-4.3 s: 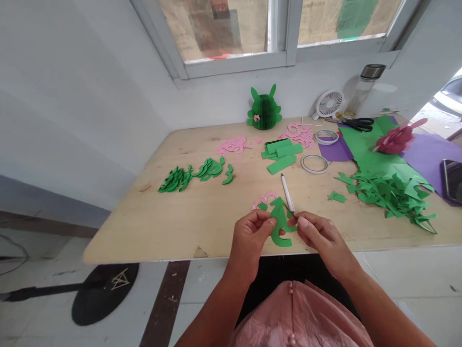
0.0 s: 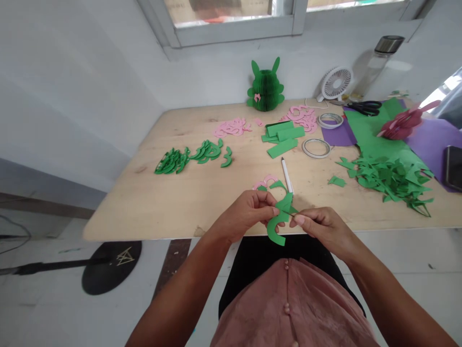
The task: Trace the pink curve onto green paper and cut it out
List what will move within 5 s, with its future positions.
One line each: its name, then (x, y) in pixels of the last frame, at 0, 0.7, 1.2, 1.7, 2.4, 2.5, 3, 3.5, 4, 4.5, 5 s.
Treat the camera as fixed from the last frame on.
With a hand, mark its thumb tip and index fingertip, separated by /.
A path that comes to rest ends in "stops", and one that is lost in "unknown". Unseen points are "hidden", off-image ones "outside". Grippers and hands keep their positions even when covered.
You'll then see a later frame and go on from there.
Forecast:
small thread snips: (293, 213) (293, 213) (293, 210) (303, 202) (308, 202) (308, 201) (305, 205) (304, 205) (303, 203) (306, 200) (318, 192)
green paper curve cutout: (279, 217) (279, 217) (279, 216) (279, 216) (290, 209) (290, 209) (284, 203) (282, 202) (280, 202) (280, 201) (277, 199)
left hand: (286, 213)/(277, 214) (287, 213)/(278, 214) (286, 212)/(278, 214) (285, 212)/(277, 212) (274, 209)/(285, 209) (274, 210)/(284, 210) (261, 205)/(263, 200) (285, 211)/(282, 215) (284, 209)/(280, 213) (285, 208)/(282, 212) (280, 205)/(276, 210)
right hand: (293, 218)/(294, 236) (293, 217)/(293, 230) (292, 217)/(294, 231) (304, 205)/(295, 213) (293, 202)/(306, 219) (295, 200)/(310, 220) (288, 206)/(287, 214) (287, 209)/(288, 217) (285, 209)/(288, 215) (286, 208)/(291, 212) (300, 195)/(301, 202)

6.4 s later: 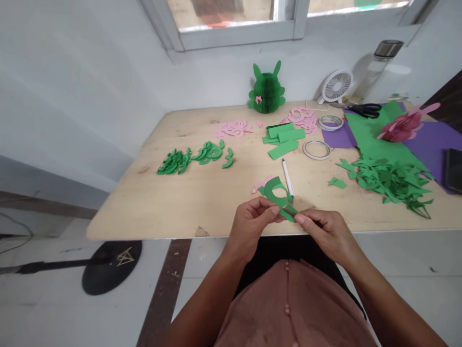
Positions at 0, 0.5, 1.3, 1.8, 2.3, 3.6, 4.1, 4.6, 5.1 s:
small thread snips: (292, 212) (293, 212) (306, 202) (307, 204) (310, 212) (336, 197) (335, 198) (342, 199) (360, 206)
green paper curve cutout: (278, 200) (279, 201) (278, 199) (288, 212) (291, 221) (305, 209) (305, 210) (311, 204) (323, 214)
left hand: (282, 208)/(278, 210) (284, 209)/(280, 211) (283, 207)/(277, 210) (291, 213)/(289, 212) (288, 210)/(284, 212) unknown
right hand: (295, 218)/(288, 226) (296, 218)/(291, 229) (311, 203)/(300, 216) (290, 208)/(291, 215) (292, 215)/(294, 224) (319, 196)/(325, 208) (320, 197)/(319, 201) (325, 197)/(328, 205) (342, 202)/(344, 210)

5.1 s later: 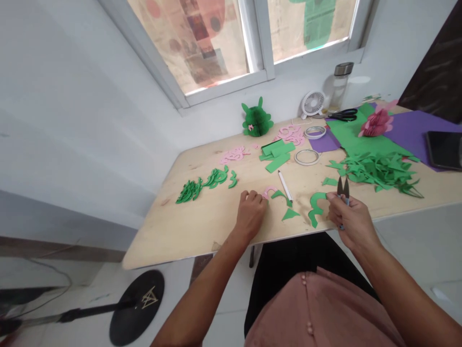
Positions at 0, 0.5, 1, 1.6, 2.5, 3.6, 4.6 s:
small thread snips: (344, 194) (350, 196) (353, 195) (360, 196) (400, 199) (420, 203) (445, 233)
green paper curve cutout: (315, 207) (321, 209) (323, 208) (329, 208) (359, 210) (373, 211) (383, 237)
bunch of green paper scraps: (285, 202) (285, 202) (289, 204) (296, 218) (339, 183) hidden hidden
left hand: (264, 204)/(265, 207) (266, 199)/(265, 204) (277, 196)/(276, 201) (286, 216)/(284, 216) (324, 181)/(328, 184) (315, 259)/(317, 261) (316, 269)/(318, 271)
right hand: (326, 193)/(333, 201) (332, 195)/(339, 202) (334, 193)/(343, 203) (342, 194)/(348, 201) (378, 194)/(379, 203) (388, 200)/(402, 207) (402, 221)/(431, 248)

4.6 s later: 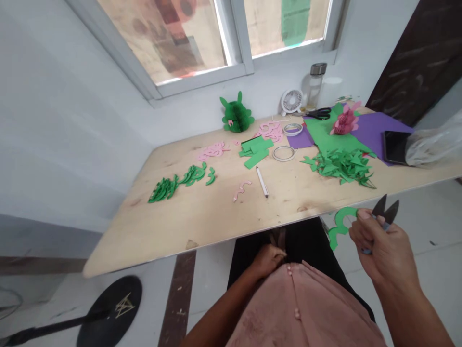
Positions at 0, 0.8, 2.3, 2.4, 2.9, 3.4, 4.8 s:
small thread snips: (383, 218) (367, 203) (271, 183) (272, 181) (282, 183) (281, 186) (280, 188)
green paper curve cutout: (340, 225) (328, 214) (255, 204) (243, 203) (237, 193) (238, 191) (247, 200)
left hand: (289, 258)/(292, 260) (327, 209)/(331, 216) (254, 192)/(256, 200) (243, 192)/(245, 199) (228, 188)/(231, 185) (237, 202)/(236, 188) (241, 194)/(239, 197)
right hand: (353, 210)/(373, 231) (348, 197)/(348, 205) (260, 185)/(263, 192) (263, 183)/(264, 189) (273, 186)/(272, 189) (272, 188)/(272, 192) (272, 189)/(270, 194)

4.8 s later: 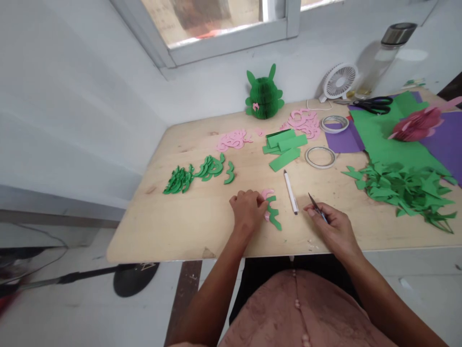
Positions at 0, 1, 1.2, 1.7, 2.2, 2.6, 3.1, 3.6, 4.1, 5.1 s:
pink paper curve template: (266, 201) (267, 211) (267, 211) (267, 214) (266, 213) hidden hidden hidden hidden hidden
left hand: (266, 203)/(263, 206) (262, 201)/(263, 203) (261, 201)/(262, 204) (263, 199)/(260, 201) (264, 197)/(265, 199) (264, 195)/(265, 197) (264, 195)/(266, 196) (265, 195)/(266, 197) (266, 195)/(269, 202) (261, 225)/(266, 218)

